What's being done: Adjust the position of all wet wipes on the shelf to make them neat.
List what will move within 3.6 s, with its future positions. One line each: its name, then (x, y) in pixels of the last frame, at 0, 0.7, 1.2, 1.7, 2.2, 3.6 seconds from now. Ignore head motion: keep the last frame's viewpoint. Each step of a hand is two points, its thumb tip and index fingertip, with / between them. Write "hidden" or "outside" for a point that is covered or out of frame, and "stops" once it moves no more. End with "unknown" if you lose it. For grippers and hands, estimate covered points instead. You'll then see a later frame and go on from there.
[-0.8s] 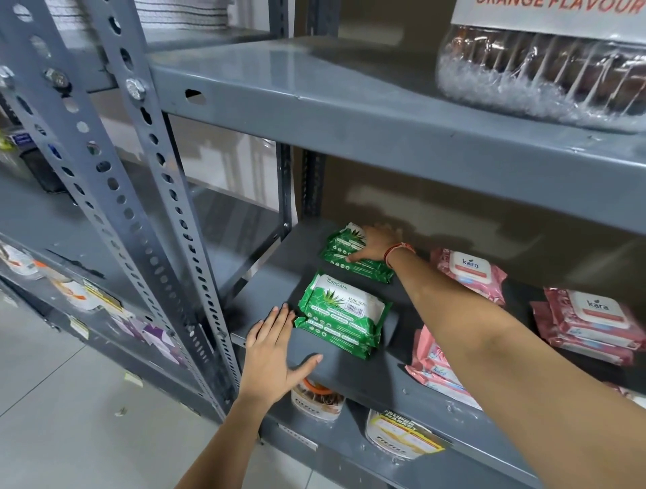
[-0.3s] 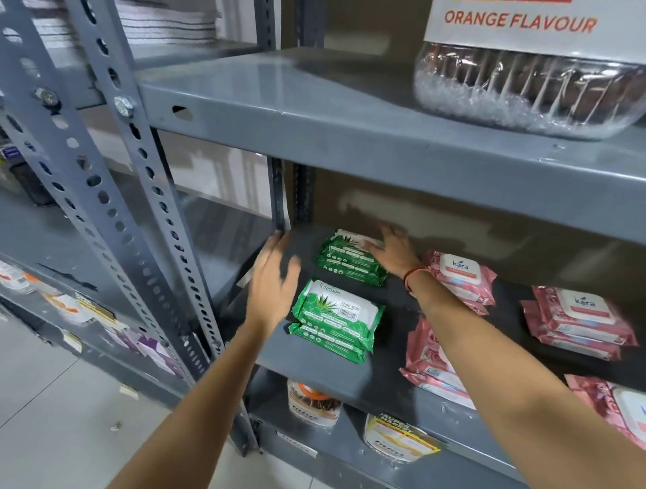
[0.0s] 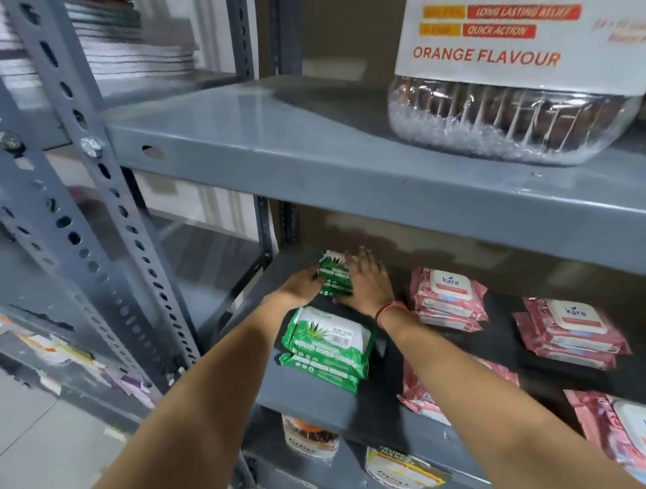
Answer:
left hand: (323, 274)/(321, 264) (287, 319)/(277, 298) (268, 392)/(267, 356) (274, 408)/(270, 366) (383, 462)/(381, 415) outside/(534, 476)
right hand: (332, 298)/(348, 250) (317, 282)/(344, 249) (296, 370)/(308, 315) (298, 363)/(314, 315) (420, 408)/(451, 360) (587, 463)/(618, 421)

